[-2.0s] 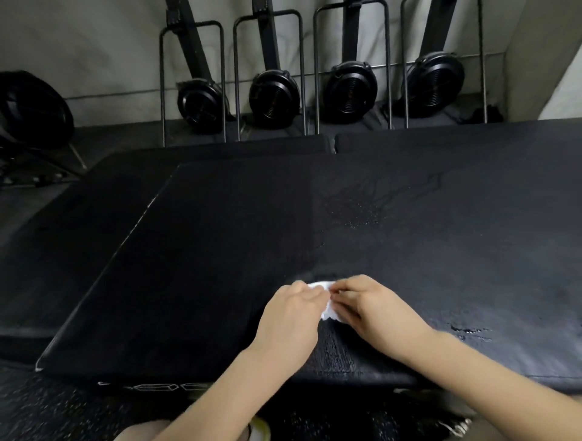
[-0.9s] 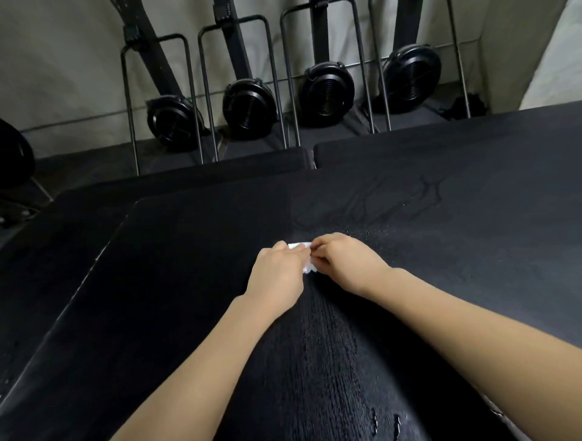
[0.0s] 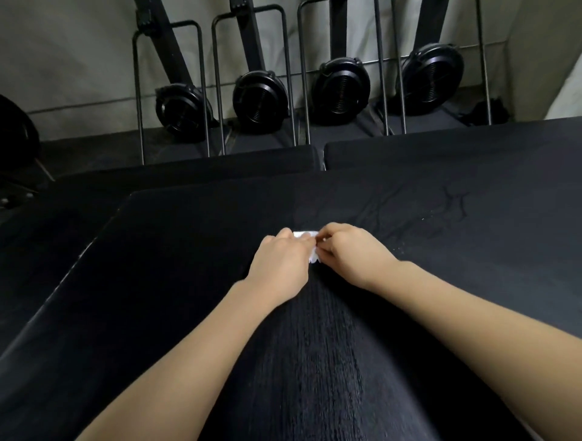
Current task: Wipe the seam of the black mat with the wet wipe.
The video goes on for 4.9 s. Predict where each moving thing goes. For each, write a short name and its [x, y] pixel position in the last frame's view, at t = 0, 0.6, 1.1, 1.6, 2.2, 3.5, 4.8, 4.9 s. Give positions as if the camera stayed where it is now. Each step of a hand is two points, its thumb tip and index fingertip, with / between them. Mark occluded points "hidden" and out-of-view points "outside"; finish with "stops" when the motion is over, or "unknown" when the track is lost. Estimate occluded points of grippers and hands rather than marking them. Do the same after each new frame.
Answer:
white wet wipe: [310, 245] [310, 252] [309, 192] [309, 216] [307, 178] [345, 187] [365, 292] [362, 278]
left hand: [305, 248]/[314, 242] [308, 256]/[312, 255] [304, 193]/[309, 198] [306, 217]/[311, 214] [304, 174]/[308, 178] [340, 189]/[344, 192] [360, 310]/[355, 312] [364, 285]/[358, 286]
right hand: [318, 250]/[318, 255] [320, 257]/[322, 268] [313, 194]/[322, 200] [319, 218]/[324, 225] [308, 177]/[315, 186] [346, 190]/[347, 197] [374, 301]/[371, 311] [369, 289]/[367, 296]

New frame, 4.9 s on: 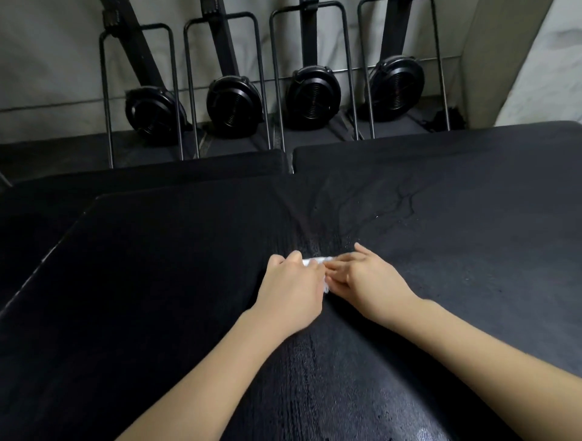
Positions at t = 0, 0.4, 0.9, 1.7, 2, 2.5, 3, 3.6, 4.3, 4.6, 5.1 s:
white wet wipe: [321, 270] [321, 270] [335, 323] [346, 395] [347, 429] outside outside outside outside outside outside
left hand: [321, 275]/[318, 277] [327, 272]/[325, 269] [341, 331]/[336, 321] [350, 430]/[342, 425] outside outside outside outside outside outside outside
right hand: [328, 280]/[327, 286] [327, 279]/[325, 285] [339, 333]/[334, 328] [354, 412]/[347, 395] outside/[350, 424] outside outside outside outside outside outside

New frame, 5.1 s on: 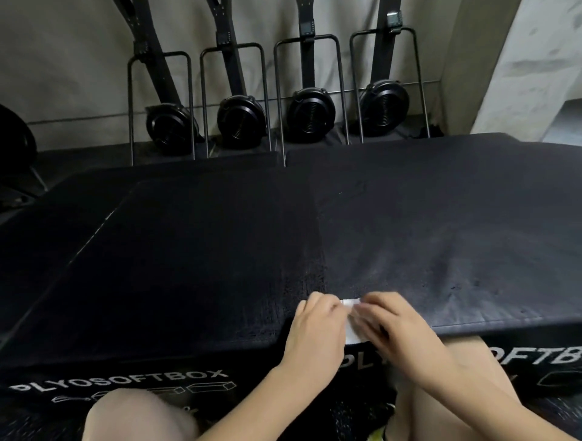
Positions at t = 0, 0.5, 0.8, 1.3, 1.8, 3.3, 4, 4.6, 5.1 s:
white wet wipe: [352, 320] [345, 304] [335, 274] [338, 276] [333, 250] [318, 192] [315, 166] [331, 220] [335, 164]
left hand: [342, 325]/[350, 314] [340, 321]/[347, 316] [321, 289]/[333, 282] [330, 296]/[336, 277] [326, 257]/[331, 243] [313, 197]/[316, 198] [309, 169]/[314, 173] [325, 228]/[329, 229] [330, 168]/[333, 171]
right hand: [356, 320]/[354, 308] [348, 317]/[344, 312] [336, 281]/[338, 283] [344, 290]/[337, 282] [338, 261]/[337, 263] [326, 201]/[315, 204] [322, 170]/[324, 175] [344, 234]/[335, 235] [338, 169]/[339, 174]

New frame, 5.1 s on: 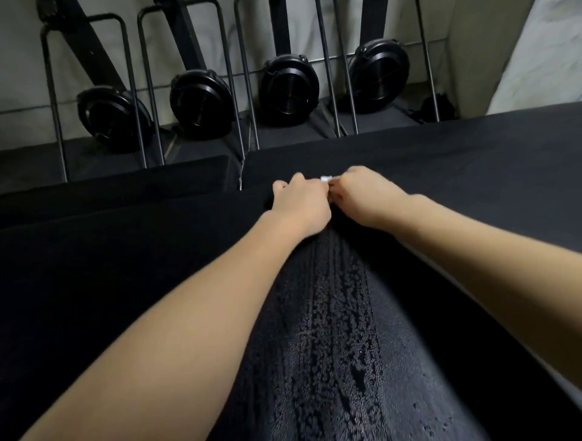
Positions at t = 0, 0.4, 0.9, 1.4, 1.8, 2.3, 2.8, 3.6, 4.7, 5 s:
white wet wipe: [327, 183] [335, 199] [365, 284] [394, 370] [414, 408] outside outside outside hidden outside
left hand: [319, 195]/[325, 196] [328, 207]/[332, 214] [367, 305]/[365, 302] [390, 402]/[385, 398] outside/[409, 417] outside outside unknown
right hand: [334, 193]/[337, 198] [348, 206]/[353, 218] [377, 306]/[382, 323] [414, 397]/[422, 425] outside/[409, 424] outside outside outside unknown

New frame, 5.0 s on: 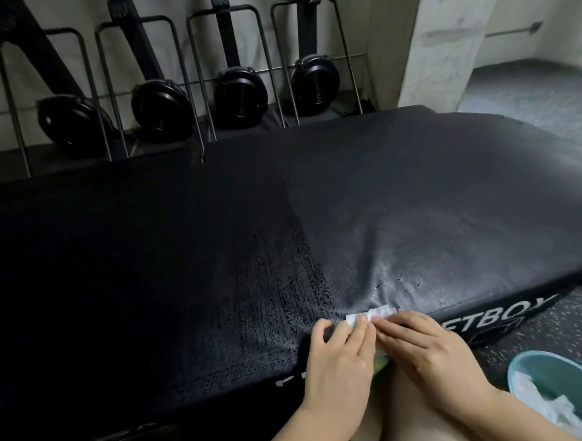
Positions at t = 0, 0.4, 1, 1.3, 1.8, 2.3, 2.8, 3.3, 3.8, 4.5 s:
white wet wipe: [370, 317] [324, 256] [331, 267] [301, 202] [308, 209] [288, 163] [298, 184] [281, 146] [282, 201] [206, 354]
left hand: [366, 349]/[366, 326] [324, 285]/[319, 263] [330, 292]/[328, 269] [302, 212]/[300, 204] [303, 219]/[303, 214] [288, 166]/[286, 166] [295, 188]/[292, 193] [278, 147]/[280, 150] [273, 209]/[276, 211] [204, 421]/[199, 342]
right hand: [385, 344]/[372, 330] [329, 268]/[326, 269] [337, 278]/[329, 271] [304, 212]/[302, 214] [310, 218]/[310, 226] [293, 172]/[290, 174] [302, 189]/[304, 199] [285, 152]/[283, 152] [284, 211]/[284, 217] [256, 397]/[253, 337]

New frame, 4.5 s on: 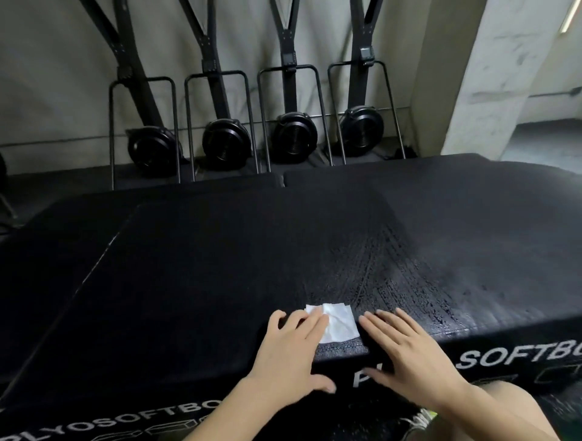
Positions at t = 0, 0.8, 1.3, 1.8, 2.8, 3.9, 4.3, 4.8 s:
white wet wipe: [334, 323] [259, 254] [194, 360] [188, 376] [227, 351] [272, 289] [307, 322] [318, 296]
black padded mat: [309, 259] [307, 225] [277, 266] [271, 270] stops
left hand: [336, 373]/[325, 314] [200, 279]/[240, 253] [185, 423]/[188, 363] [166, 399]/[182, 388] [211, 362]/[226, 350] [267, 294]/[267, 292] [302, 333]/[303, 324] [314, 306]/[317, 299]
right hand: [366, 369]/[362, 319] [328, 282]/[312, 250] [254, 390]/[239, 354] [201, 394]/[199, 382] [230, 354]/[230, 344] [277, 296]/[273, 295] [314, 330]/[315, 332] [326, 305]/[320, 298]

